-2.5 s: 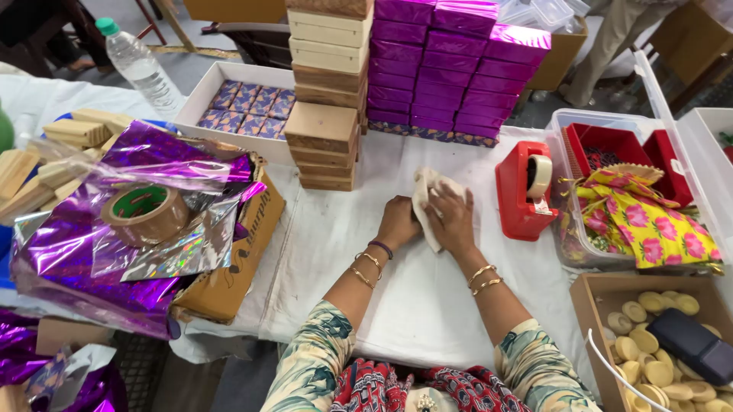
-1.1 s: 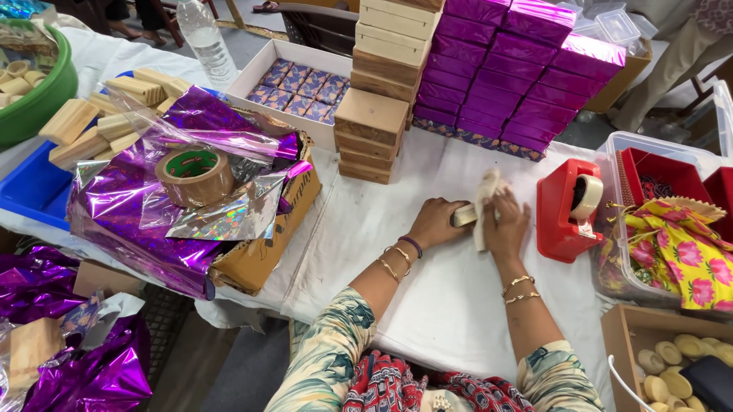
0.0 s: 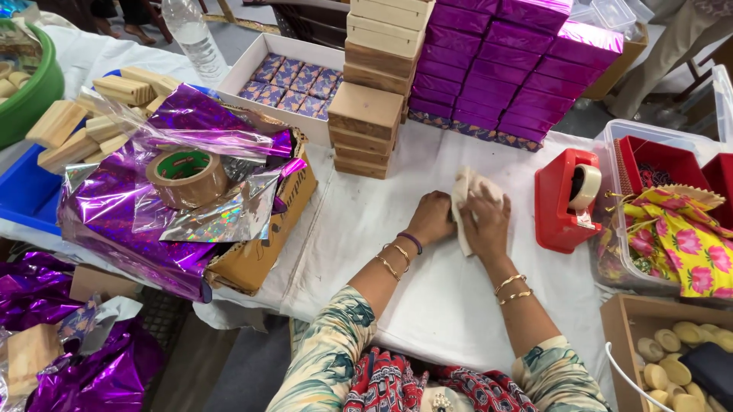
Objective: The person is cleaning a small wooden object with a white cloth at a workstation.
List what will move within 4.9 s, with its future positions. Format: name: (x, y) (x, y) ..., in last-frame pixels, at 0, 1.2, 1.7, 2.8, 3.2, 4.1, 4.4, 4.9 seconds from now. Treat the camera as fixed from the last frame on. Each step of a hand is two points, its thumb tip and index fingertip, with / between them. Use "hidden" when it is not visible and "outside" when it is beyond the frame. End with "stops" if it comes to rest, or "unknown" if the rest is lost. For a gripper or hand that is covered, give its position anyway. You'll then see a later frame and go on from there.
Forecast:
white cloth: (470, 200) (481, 195) (484, 195) (466, 204) (468, 202) (482, 198) (487, 200) (490, 197)
left hand: (459, 221)/(455, 210) (467, 220)/(464, 198) (467, 220)/(465, 198) (460, 221)/(458, 192) (456, 222)/(456, 189) (468, 222)/(462, 194) (470, 226)/(464, 197) (472, 225)/(467, 198)
right hand: (463, 207)/(465, 199) (479, 193)/(483, 187) (482, 196)/(484, 189) (459, 207)/(460, 203) (463, 208)/(461, 204) (482, 200)/(482, 193) (482, 195)/(482, 194) (489, 194)/(491, 188)

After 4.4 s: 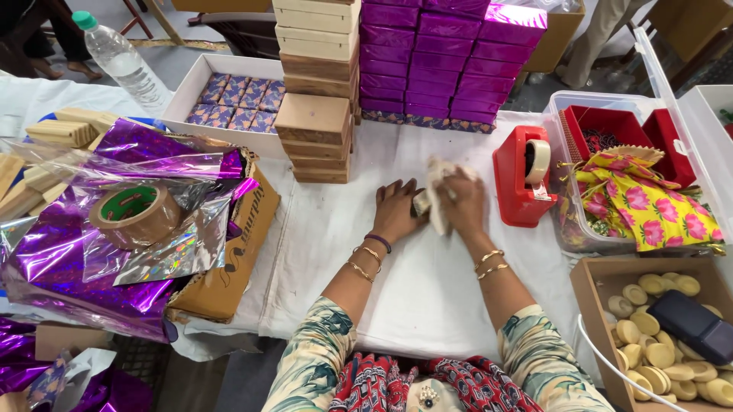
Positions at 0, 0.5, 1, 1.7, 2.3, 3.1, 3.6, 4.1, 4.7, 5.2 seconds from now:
white cloth: (441, 188) (444, 185) (440, 186) (439, 187) (419, 198) (429, 195) (431, 191) (420, 197) (422, 196) (433, 191)
right hand: (435, 184)/(436, 183) (442, 182)/(443, 176) (443, 183)/(442, 176) (437, 189)/(434, 185) (414, 201)/(412, 194) (427, 199)/(424, 197) (435, 192)/(431, 190) (419, 201)/(417, 197) (423, 198)/(421, 195) (435, 192)/(431, 188)

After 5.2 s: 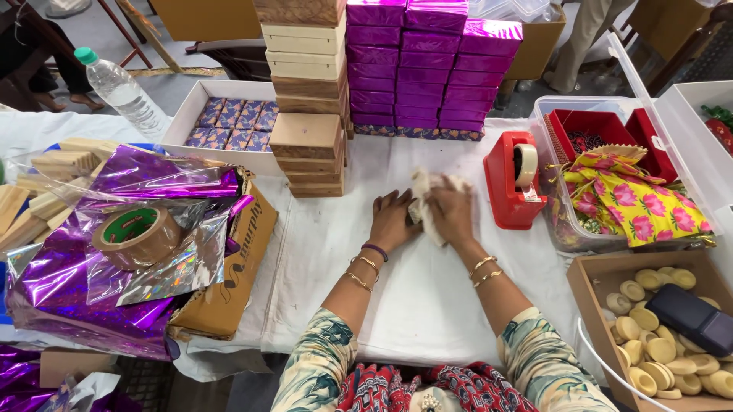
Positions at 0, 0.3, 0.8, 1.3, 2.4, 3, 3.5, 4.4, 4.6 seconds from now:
right hand: (431, 201)/(427, 198) (424, 207)/(422, 204) (427, 207)/(425, 200) (418, 208)/(417, 199) (418, 206)/(419, 201) (435, 198)/(433, 193) (431, 203)/(429, 198) (432, 200)/(430, 194) (441, 194)/(441, 187)

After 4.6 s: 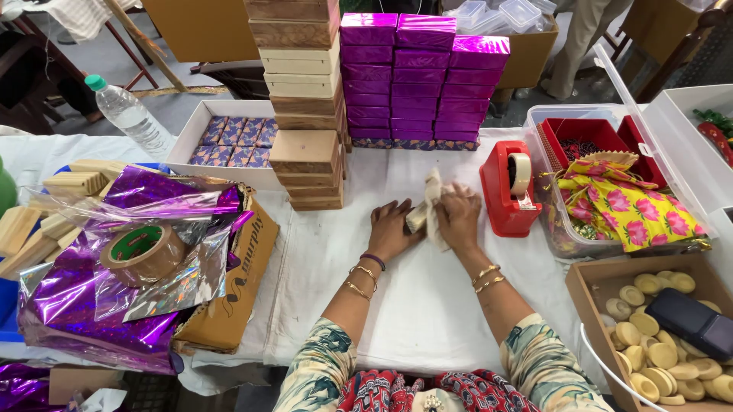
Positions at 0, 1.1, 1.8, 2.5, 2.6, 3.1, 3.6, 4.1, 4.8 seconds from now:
white cloth: (435, 204) (415, 213) (415, 196) (406, 209) (406, 207) (406, 206) (426, 198) (432, 196) (423, 204)
small pale wooden block: (417, 217) hidden (397, 209) (383, 200) (381, 199) (385, 204) (410, 218) (417, 221) (402, 206)
left hand: (426, 234)/(415, 207) (418, 228)/(412, 211) (399, 199)/(392, 194) (375, 188)/(370, 176) (376, 186)/(371, 176) (379, 190)/(376, 181) (414, 205)/(406, 189) (422, 210)/(412, 194) (407, 203)/(399, 187)
right hand: (437, 203)/(437, 196) (415, 218)/(414, 211) (413, 209)/(412, 196) (405, 216)/(396, 223) (405, 214)/(394, 217) (406, 214)/(397, 216) (425, 204)/(420, 197) (436, 197)/(423, 194) (417, 210)/(406, 209)

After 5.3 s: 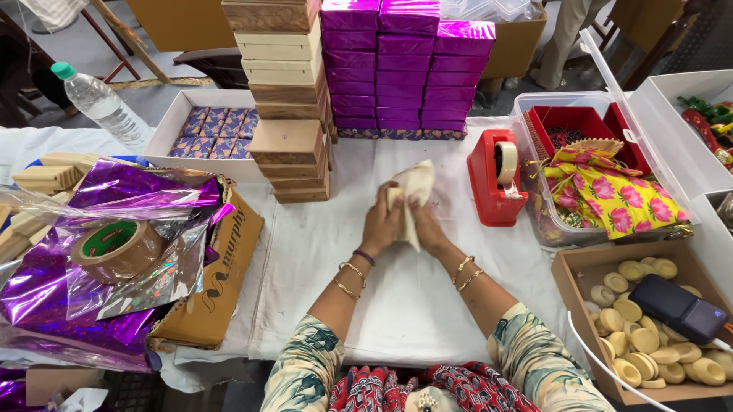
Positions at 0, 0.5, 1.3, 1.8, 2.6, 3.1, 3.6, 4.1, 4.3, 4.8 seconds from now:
white cloth: (415, 191) (421, 189) (405, 200) (415, 190) (405, 198) (416, 190) (407, 195) (402, 207) (403, 205) (413, 191)
small pale wooden block: (395, 204) (413, 214) (386, 198) (404, 211) (383, 197) (407, 211) (398, 203) (388, 201) (389, 199) (416, 216)
left hand: (403, 198)/(398, 185) (418, 205)/(411, 192) (392, 193)/(386, 183) (411, 202)/(404, 192) (391, 190)/(384, 179) (409, 200)/(409, 193) (396, 196)/(392, 187) (390, 194)/(386, 184) (392, 195)/(390, 186) (417, 207)/(413, 199)
right hand: (412, 196)/(399, 199) (433, 187)/(421, 186) (402, 202)/(394, 195) (424, 190)/(415, 185) (402, 203)/(397, 191) (426, 190)/(427, 177) (415, 197)/(416, 183) (405, 208)/(406, 190) (405, 205)/(405, 186) (433, 187)/(428, 176)

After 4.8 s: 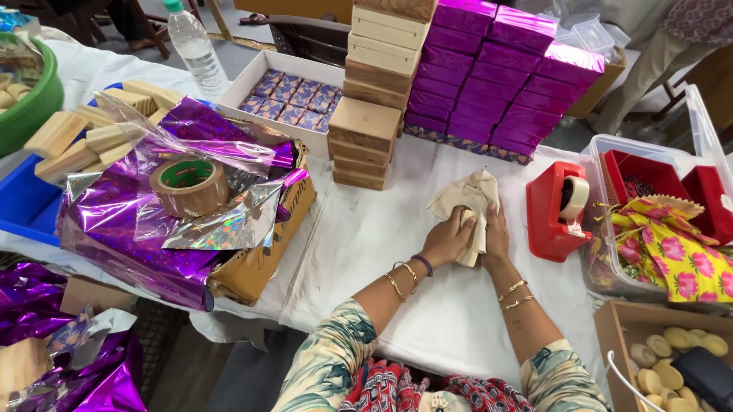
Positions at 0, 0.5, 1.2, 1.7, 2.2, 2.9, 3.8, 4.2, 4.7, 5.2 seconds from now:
white cloth: (471, 201) (470, 200) (471, 198) (460, 209) (439, 209) (455, 205) (478, 198) (463, 205) (447, 210) (455, 208)
small pale wooden block: (468, 227) (468, 225) (467, 225) (450, 203) (421, 189) (444, 201) (468, 220) (449, 208) (429, 190) (441, 197)
left hand: (473, 218)/(468, 209) (473, 217)/(469, 208) (468, 217)/(460, 202) (451, 199)/(443, 187) (425, 183)/(427, 174) (453, 200)/(444, 185) (469, 206)/(466, 195) (451, 195)/(447, 184) (430, 182)/(430, 174) (444, 193)/(443, 186)
right hand: (494, 203)/(489, 190) (496, 203)/(484, 195) (486, 206)/(485, 192) (460, 213)/(461, 193) (438, 220)/(435, 198) (456, 211)/(452, 194) (484, 207)/(466, 202) (465, 212)/(458, 200) (450, 216)/(452, 193) (457, 215)/(471, 188)

